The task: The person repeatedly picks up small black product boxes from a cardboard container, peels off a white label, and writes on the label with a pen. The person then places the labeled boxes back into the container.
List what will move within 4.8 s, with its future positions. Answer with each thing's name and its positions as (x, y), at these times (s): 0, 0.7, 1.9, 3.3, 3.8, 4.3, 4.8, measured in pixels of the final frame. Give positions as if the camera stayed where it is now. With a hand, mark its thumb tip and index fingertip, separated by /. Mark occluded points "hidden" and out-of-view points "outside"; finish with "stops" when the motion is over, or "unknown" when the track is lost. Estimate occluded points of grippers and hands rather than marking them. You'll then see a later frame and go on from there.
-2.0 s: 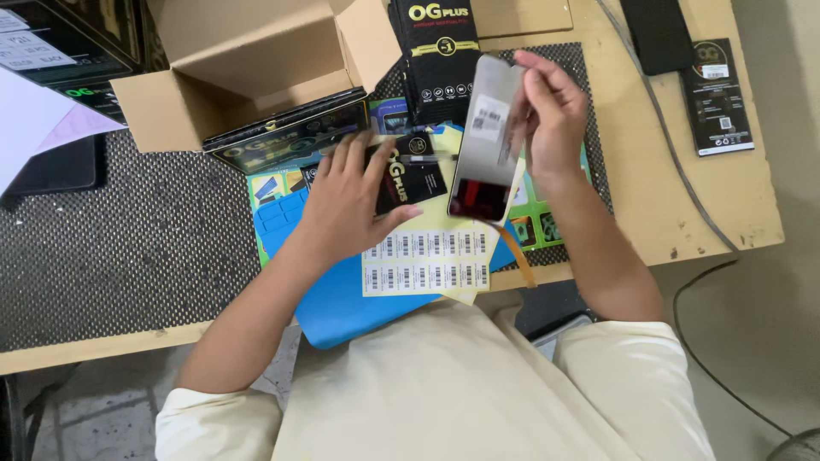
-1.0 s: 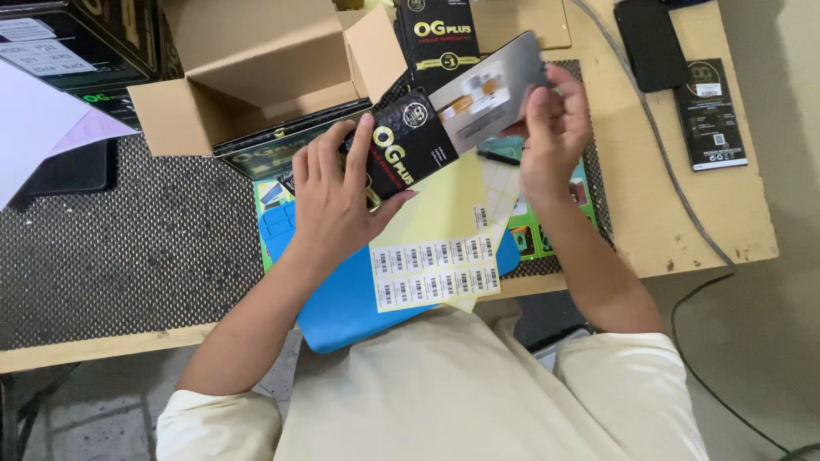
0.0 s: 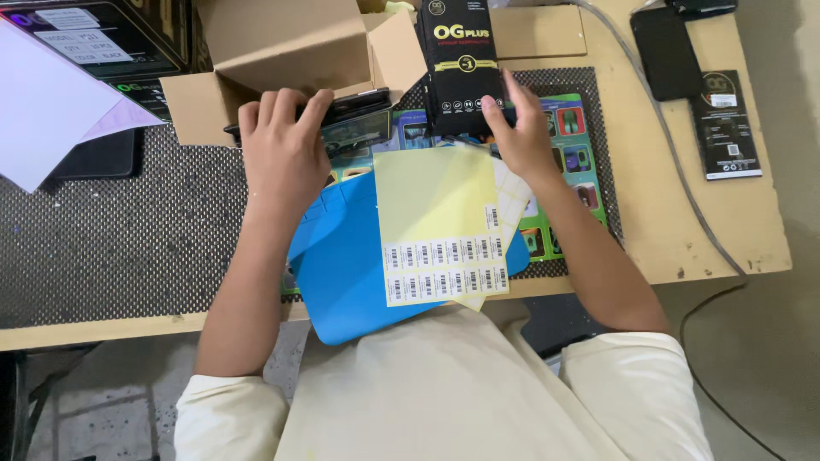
black OG Plus sleeve: (464, 61) (362, 159) (401, 178) (384, 171) stops
phone display panel with orange flex cable: hidden hidden hidden (417, 118) (424, 113) (460, 116) (460, 121)
left hand: (299, 131)/(325, 96) (406, 205)/(315, 110) (419, 181)/(445, 158) (419, 185)/(400, 133) (440, 203)/(433, 163) (424, 193)/(441, 210) (433, 205)/(437, 203)
right hand: (486, 100)/(506, 70) (415, 216)/(410, 199) (456, 189)/(456, 183) (448, 190)/(440, 181) (455, 178)/(441, 169) (458, 179)/(459, 153) (452, 187)/(452, 163)

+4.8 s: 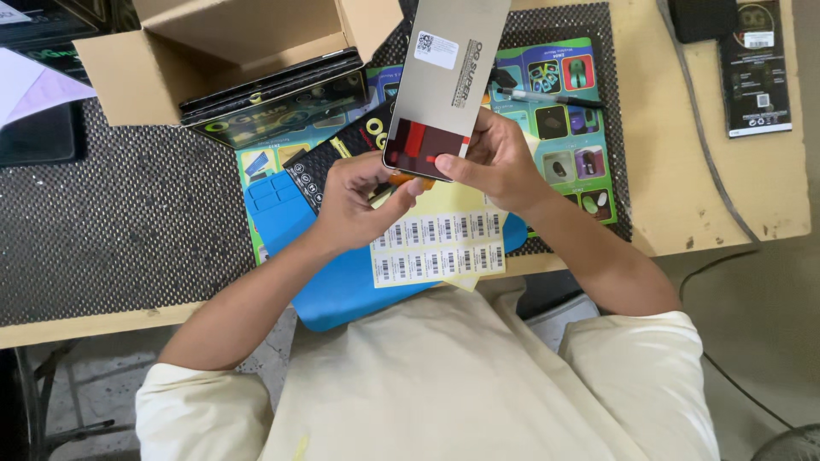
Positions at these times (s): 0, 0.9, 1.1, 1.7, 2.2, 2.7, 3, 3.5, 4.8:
phone display panel with orange flex cable: (445, 79) (517, 26) (531, 7) (519, 19) (467, 56) (419, 83) (412, 96) (401, 171) (387, 83)
left hand: (416, 183)/(420, 181) (419, 175)/(434, 157) (423, 184)/(427, 148) (428, 233)/(441, 211) (419, 235)/(418, 218) (416, 216)/(417, 203) (421, 203)/(424, 187) (417, 226)/(419, 234) (304, 113)/(320, 118)
right hand: (438, 161)/(437, 132) (487, 110)/(493, 77) (506, 90)/(515, 52) (510, 78)/(517, 42) (467, 117)/(469, 87) (438, 157)/(441, 142) (444, 159)/(440, 151) (450, 218)/(414, 200) (481, 91)/(479, 89)

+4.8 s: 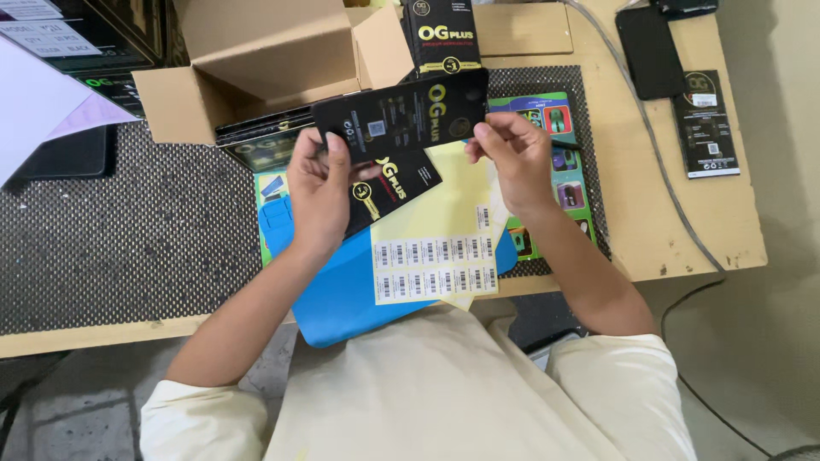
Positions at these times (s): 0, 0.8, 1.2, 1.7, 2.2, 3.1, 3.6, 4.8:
phone display panel with orange flex cable: (401, 118) (426, 136) (392, 78) (432, 100) (426, 128) (382, 78) (425, 166) (436, 157)
clear printed protective film: (401, 118) (425, 138) (408, 161) (443, 182) (432, 194) (413, 170) (440, 162) (450, 152)
left hand: (330, 138)/(342, 144) (408, 180)/(402, 150) (369, 163)/(356, 142) (395, 197)/(381, 152) (372, 199)/(375, 151) (354, 164)/(338, 112) (384, 181)/(388, 190) (375, 153)/(391, 181)
right hand: (479, 128)/(477, 127) (444, 163)/(445, 160) (493, 178)/(491, 175) (539, 142)/(537, 141) (528, 181)/(532, 173) (511, 150)/(511, 156) (517, 126)/(517, 137) (536, 133)/(536, 137)

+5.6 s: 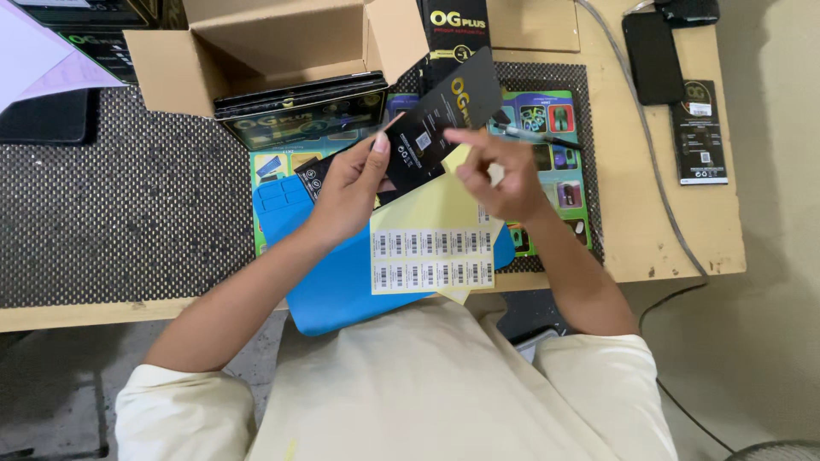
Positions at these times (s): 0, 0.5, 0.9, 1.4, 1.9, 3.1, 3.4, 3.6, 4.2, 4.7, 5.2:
phone display panel with orange flex cable: (433, 128) (435, 122) (441, 122) (451, 134) (462, 186) (425, 130) (427, 133) (430, 134) (437, 137) stops
clear printed protective film: (433, 128) (435, 122) (441, 122) (451, 134) hidden hidden hidden hidden hidden hidden hidden
left hand: (382, 136)/(412, 127) (392, 155)/(410, 125) (398, 155)/(411, 126) (374, 137)/(403, 143) (425, 195)/(449, 200) (429, 194)/(425, 130) (431, 193)/(428, 136) (434, 193)/(432, 139) (434, 194)/(435, 141) (435, 198)/(437, 150) (436, 199)/(436, 156)
right hand: (458, 168)/(446, 133) (446, 165)/(431, 134) (498, 111)/(491, 78) (509, 119)/(499, 102) (484, 159)/(494, 158) (486, 205)/(491, 201) (488, 205)/(492, 196) (490, 204)/(494, 196) (484, 208)/(490, 195) (486, 207)/(489, 195) (490, 213)/(491, 204)

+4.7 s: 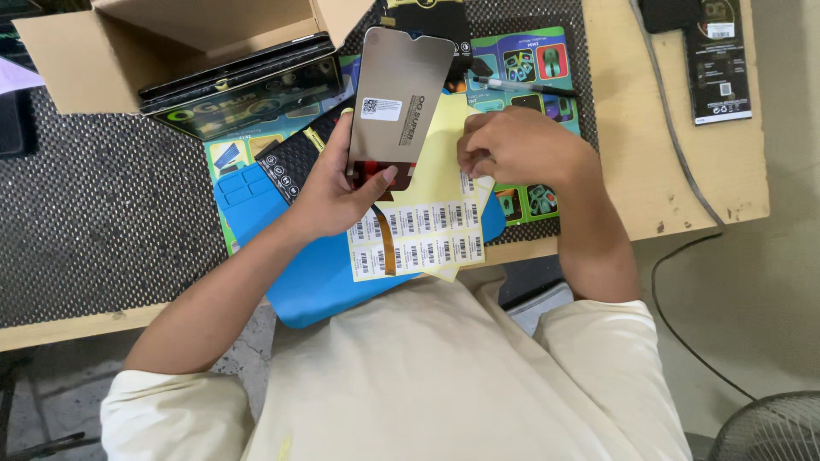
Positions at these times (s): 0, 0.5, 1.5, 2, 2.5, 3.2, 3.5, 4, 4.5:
phone display panel with orange flex cable: (397, 111) (399, 113) (394, 119) (394, 124) (355, 127) (336, 129) (357, 118) (372, 125) (367, 126)
black and clear pen: (532, 88) (532, 88) (532, 88) (532, 88) (532, 88) (534, 59) (563, 79) (472, 136) (453, 131)
small white barcode label: (468, 181) (470, 183) (404, 140) (387, 144) (348, 141) (324, 145) (353, 133) (378, 140) (375, 144)
left hand: (401, 179)/(395, 123) (401, 180)/(395, 130) (399, 184)/(395, 138) (400, 183)/(390, 154) (335, 125)/(352, 102) (358, 132)/(339, 107) (339, 129)/(352, 98) (407, 179)/(372, 114) (408, 172)/(362, 120)
right hand: (465, 178)/(469, 163) (471, 184)/(472, 173) (411, 142)/(421, 139) (398, 139)/(444, 103) (439, 101)/(434, 84) (533, 94)/(545, 72) (525, 61)/(522, 40) (399, 136)/(420, 134) (389, 122)/(415, 136)

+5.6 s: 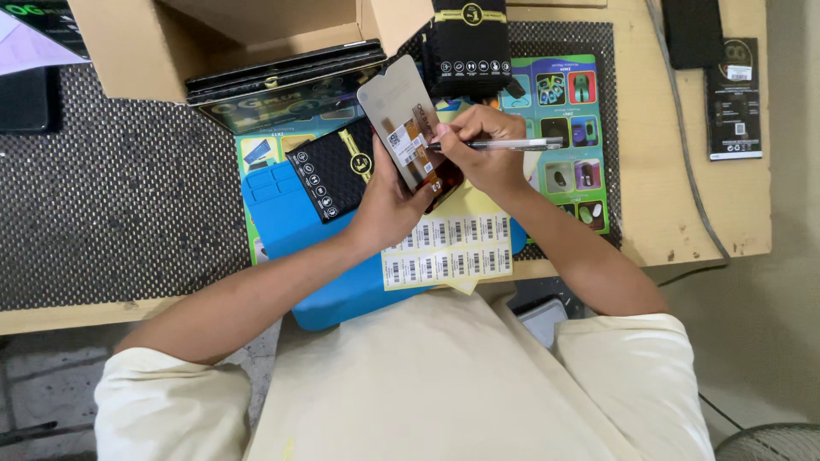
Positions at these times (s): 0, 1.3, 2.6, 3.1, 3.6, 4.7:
black OG Plus sleeve: (355, 164) (355, 164) (374, 147) (392, 141) (387, 136) (300, 65)
phone display panel with orange flex cable: (409, 133) (414, 134) (499, 90) (525, 44) (482, 70) hidden
black and clear pen: (495, 145) (549, 137) (484, 145) stops
small white barcode label: (411, 151) (410, 148) (483, 81) (516, 30) hidden hidden
left hand: (431, 180)/(386, 110) (427, 192)/(405, 111) (420, 181)/(377, 108) (435, 193)/(389, 94) (431, 174)/(392, 89) (239, 82)/(261, 54)
right hand: (436, 126)/(458, 146) (489, 109)/(509, 135) (562, 75)/(566, 23) (594, 61)/(620, 18) (525, 90)/(546, 45) (537, 55)/(546, 26)

